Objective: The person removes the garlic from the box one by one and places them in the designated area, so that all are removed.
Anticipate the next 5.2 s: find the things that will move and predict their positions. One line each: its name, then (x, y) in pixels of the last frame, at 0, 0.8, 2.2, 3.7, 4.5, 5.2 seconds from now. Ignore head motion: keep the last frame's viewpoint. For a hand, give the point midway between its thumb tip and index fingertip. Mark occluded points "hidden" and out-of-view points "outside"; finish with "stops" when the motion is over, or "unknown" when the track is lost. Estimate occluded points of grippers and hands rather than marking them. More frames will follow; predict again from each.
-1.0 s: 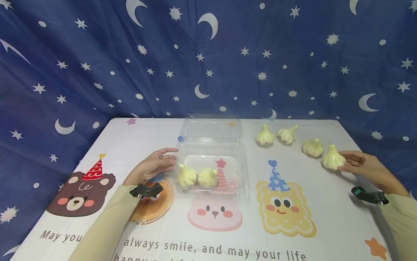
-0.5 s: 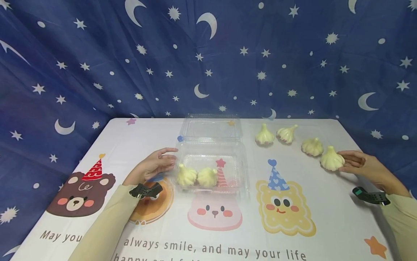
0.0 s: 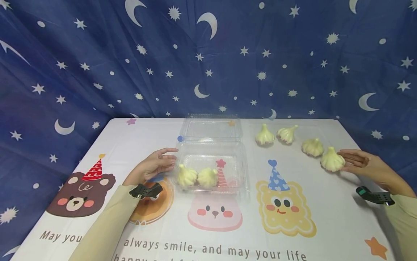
right hand: (339, 158) (320, 133) (219, 156) (210, 176) (209, 178) (209, 174)

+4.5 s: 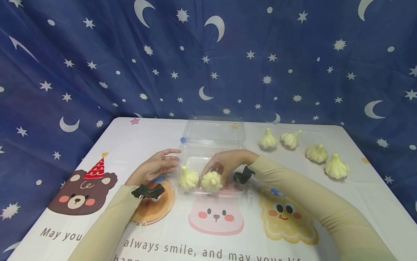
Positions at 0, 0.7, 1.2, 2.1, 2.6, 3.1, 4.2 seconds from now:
garlic bulb: (212, 182) (212, 179) (221, 163) (265, 151) (276, 157) stops
right hand: (212, 181) (211, 177) (221, 162) (266, 149) (281, 154) (281, 155) (276, 155)

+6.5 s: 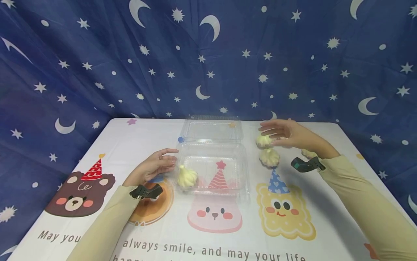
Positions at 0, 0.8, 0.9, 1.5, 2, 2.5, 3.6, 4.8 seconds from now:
right hand: (264, 135) (213, 150) (208, 151) (190, 159) (184, 164) (184, 170) (188, 177) (190, 176)

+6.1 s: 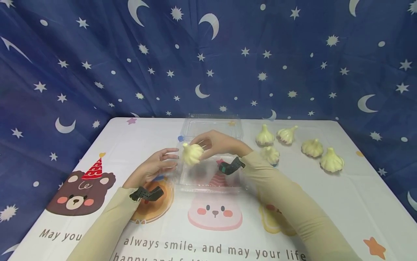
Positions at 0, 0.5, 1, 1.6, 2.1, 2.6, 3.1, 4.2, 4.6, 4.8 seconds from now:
garlic bulb: (192, 154) (208, 148) (227, 146) (259, 143) (284, 142) (296, 144) (293, 150) (291, 153) stops
right hand: (195, 153) (210, 148) (230, 146) (262, 143) (288, 143) (298, 147) (297, 151) (295, 153) stops

